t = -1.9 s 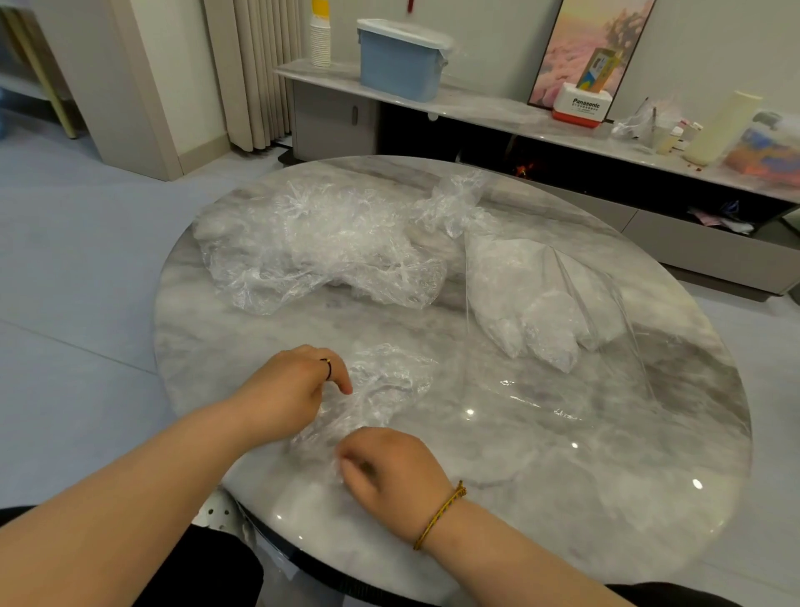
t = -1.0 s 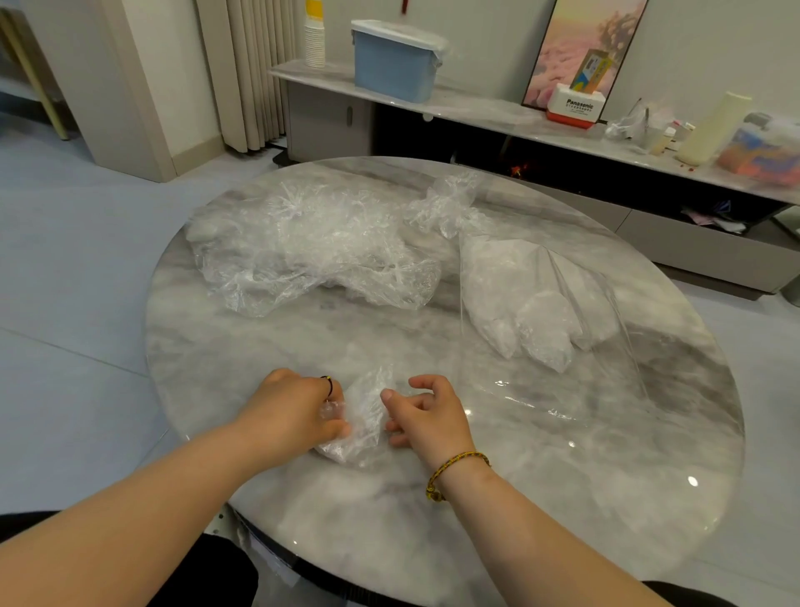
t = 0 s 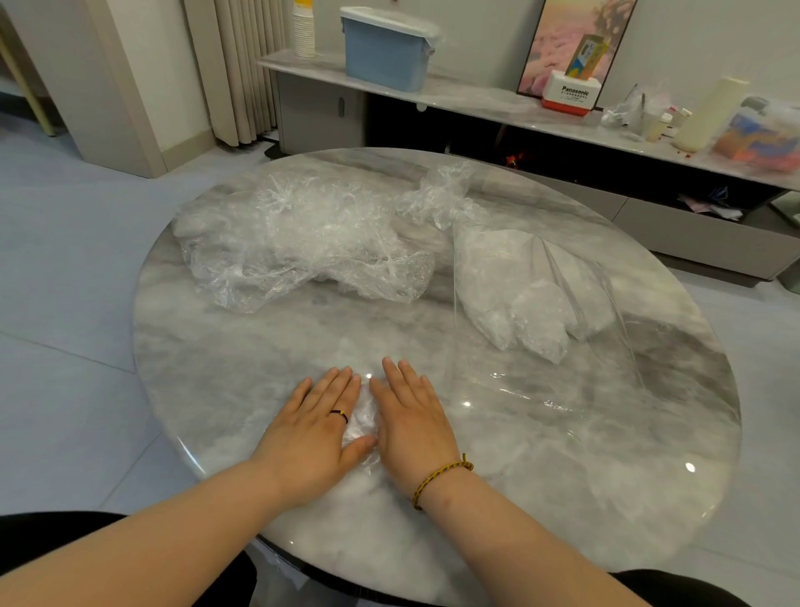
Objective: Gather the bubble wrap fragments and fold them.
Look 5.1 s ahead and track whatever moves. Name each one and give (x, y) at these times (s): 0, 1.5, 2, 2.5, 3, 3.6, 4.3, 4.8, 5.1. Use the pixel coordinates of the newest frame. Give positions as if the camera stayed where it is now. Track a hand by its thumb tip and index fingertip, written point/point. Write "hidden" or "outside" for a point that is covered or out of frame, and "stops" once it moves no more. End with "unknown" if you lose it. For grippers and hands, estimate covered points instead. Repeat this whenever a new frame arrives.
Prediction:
clear crumpled plastic cover: (364, 419) (417, 355) (590, 346) (557, 334) (571, 316) (585, 322) (626, 320) stops
left hand: (386, 423)/(348, 369) (419, 363)/(415, 351) (475, 366)/(479, 357) (446, 371)/(466, 330) (462, 377)/(479, 326) (476, 387)/(494, 336) (506, 407)/(522, 373) (345, 290)/(340, 253) (343, 287)/(328, 272)
right hand: (372, 404)/(367, 355) (415, 359)/(431, 336) (576, 334)/(584, 352) (552, 327)/(562, 296) (591, 322)/(589, 300) (559, 325)/(567, 322) (623, 343)/(617, 323) (558, 243)/(537, 239) (467, 229)/(456, 206)

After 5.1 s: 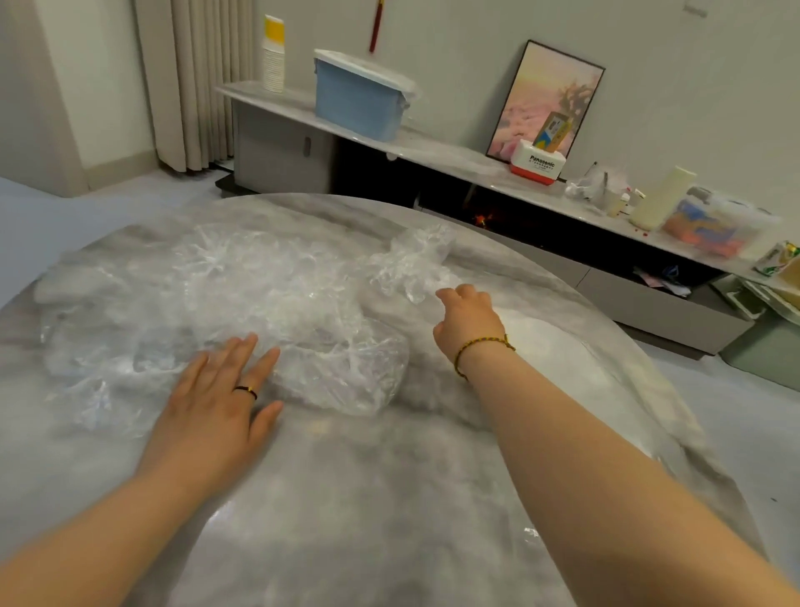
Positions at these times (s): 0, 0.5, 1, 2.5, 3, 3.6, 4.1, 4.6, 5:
clear crumpled plastic cover: (410, 257) (414, 254) (398, 271) (345, 563) (311, 582) (331, 555) (319, 569) (342, 582) (347, 596)
left hand: (284, 395)/(266, 364) (277, 386)/(269, 362) (274, 408)/(265, 374) (281, 476)/(313, 482) (301, 519)/(256, 444) (240, 495)/(242, 463) (220, 558)/(238, 460) outside/(301, 594) outside/(318, 501)
right hand: (451, 317)/(438, 285) (402, 289)/(388, 279) (402, 289)/(395, 290) (477, 478)/(469, 476) (362, 572)/(398, 476) (442, 520)/(447, 457) outside outside outside/(391, 517)

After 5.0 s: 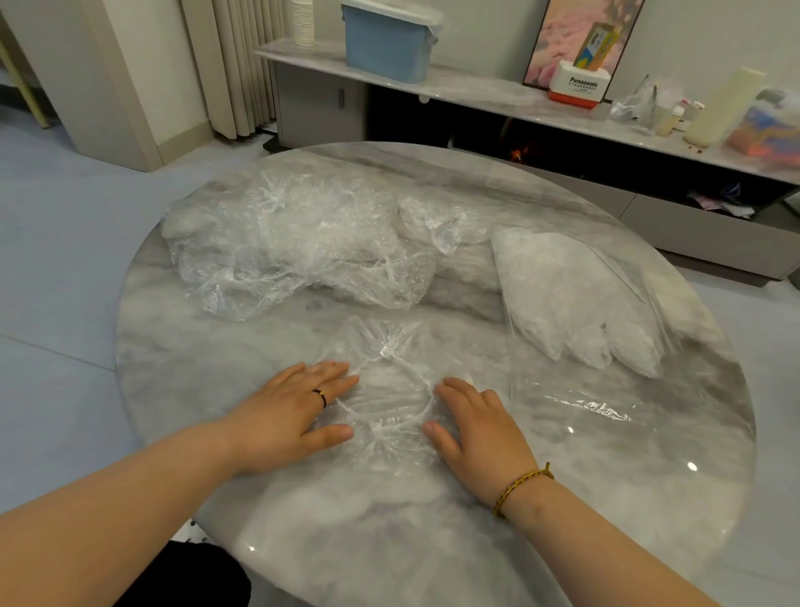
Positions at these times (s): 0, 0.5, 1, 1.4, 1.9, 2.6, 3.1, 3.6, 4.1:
clear crumpled plastic cover: (388, 394) (383, 394) (388, 375) (376, 407) (392, 410) (392, 400) (370, 407) (357, 411) (374, 403)
left hand: (336, 435)/(367, 355) (339, 481)/(367, 369) (343, 385)/(336, 398) (323, 359)/(299, 393) (390, 425)/(392, 415) (378, 436)/(396, 353) (384, 378)/(379, 376) (334, 397)/(336, 395) (357, 433)/(314, 420)
right hand: (415, 410)/(420, 369) (439, 471)/(415, 435) (445, 390)/(451, 414) (442, 384)/(446, 416) (434, 391)/(439, 401) (421, 411)/(404, 349) (410, 423)/(391, 418) (337, 484)/(343, 484) (401, 407)/(397, 418)

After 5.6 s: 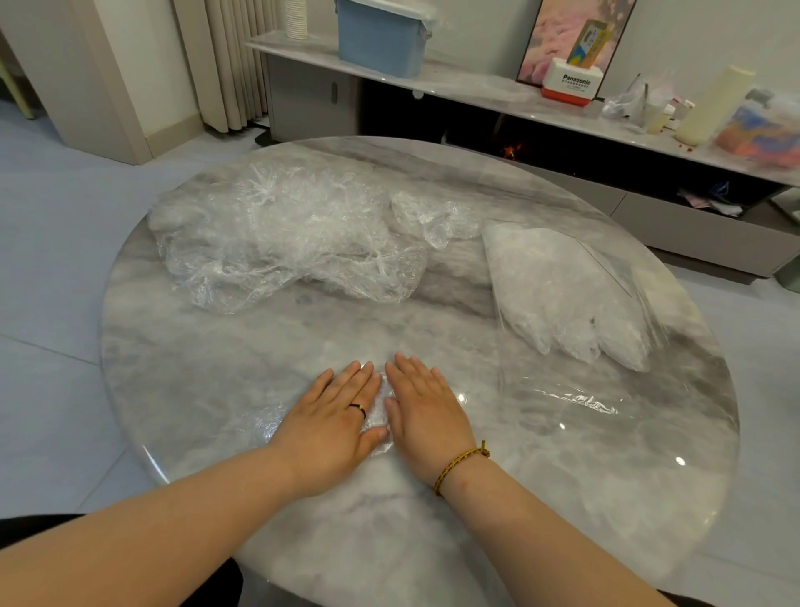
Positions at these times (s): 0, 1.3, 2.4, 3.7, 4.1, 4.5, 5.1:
clear crumpled plastic cover: (379, 413) (409, 383) (555, 368) (529, 342) stops
left hand: (375, 445)/(384, 356) (414, 371)/(404, 368) (509, 400)/(498, 344) (497, 425)/(500, 356) (509, 438)/(532, 419) (405, 346)/(410, 327) (313, 327)/(315, 291)
right hand: (392, 393)/(383, 345) (423, 368)/(460, 318) (568, 372)/(565, 373) (510, 346)/(518, 313) (569, 331)/(551, 315) (587, 336)/(556, 337) (439, 254)/(438, 223)

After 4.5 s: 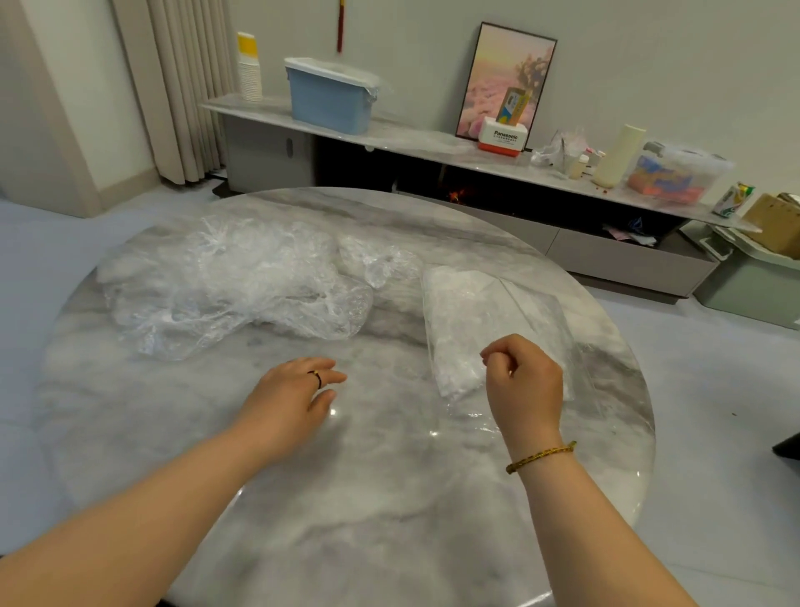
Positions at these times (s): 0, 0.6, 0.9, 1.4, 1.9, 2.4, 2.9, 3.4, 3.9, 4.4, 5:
clear crumpled plastic cover: (378, 260) (378, 260) (379, 260) (342, 238) (323, 414) (314, 446) (314, 429) (304, 414) (307, 419) (305, 415) (304, 437)
left hand: (347, 378)/(353, 360) (258, 366)/(263, 333) (259, 397)/(257, 402) (248, 376)/(263, 342) (253, 370)/(261, 378) (266, 426)/(277, 425) (312, 399)/(274, 380) (230, 404)/(219, 386) (253, 442)/(272, 463) (262, 514)/(285, 395) (229, 423)/(220, 450)
right hand: (504, 357)/(479, 359) (381, 292)/(381, 264) (377, 286)/(378, 269) (367, 247)/(363, 232) (314, 481)/(283, 438) (366, 414)/(385, 385) (354, 396)/(354, 410) (385, 394)/(382, 401) (323, 462)/(329, 459) (378, 438)/(357, 415) (390, 415)/(381, 421)

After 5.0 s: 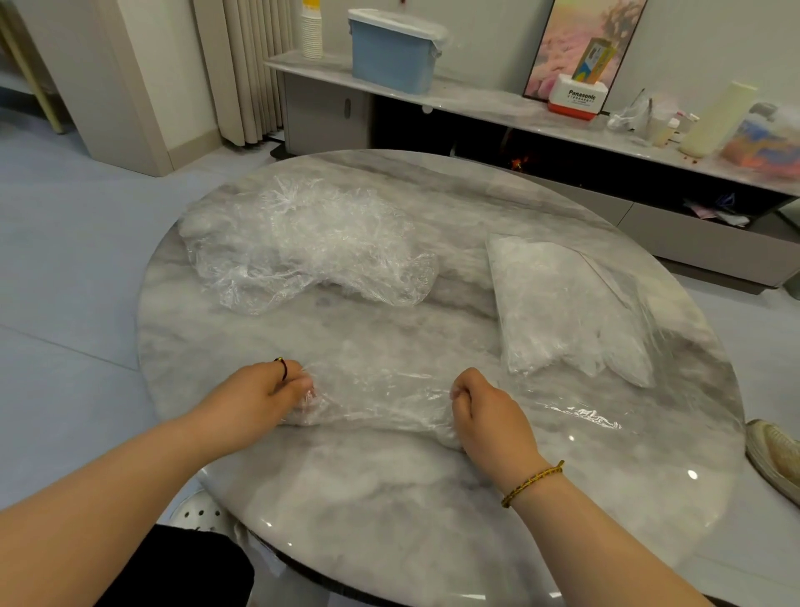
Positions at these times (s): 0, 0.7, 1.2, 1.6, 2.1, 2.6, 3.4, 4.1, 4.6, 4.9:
clear crumpled plastic cover: (378, 398) (385, 406) (388, 405) (356, 436) (363, 405) (394, 407) (395, 412) (389, 413) (391, 415) (391, 408)
left hand: (308, 378)/(302, 403) (379, 417)/(370, 410) (382, 409)/(388, 349) (358, 389)/(354, 392) (315, 385)/(336, 385) (367, 457)/(379, 425) (408, 409)/(375, 389) unknown
right hand: (461, 385)/(453, 390) (419, 408)/(400, 396) (409, 387)/(395, 415) (392, 441)/(375, 426) (364, 474)/(349, 469) (414, 384)/(418, 405) (414, 394)/(410, 351) (412, 404)/(397, 349) (421, 451)/(395, 416) (403, 421)/(402, 435)

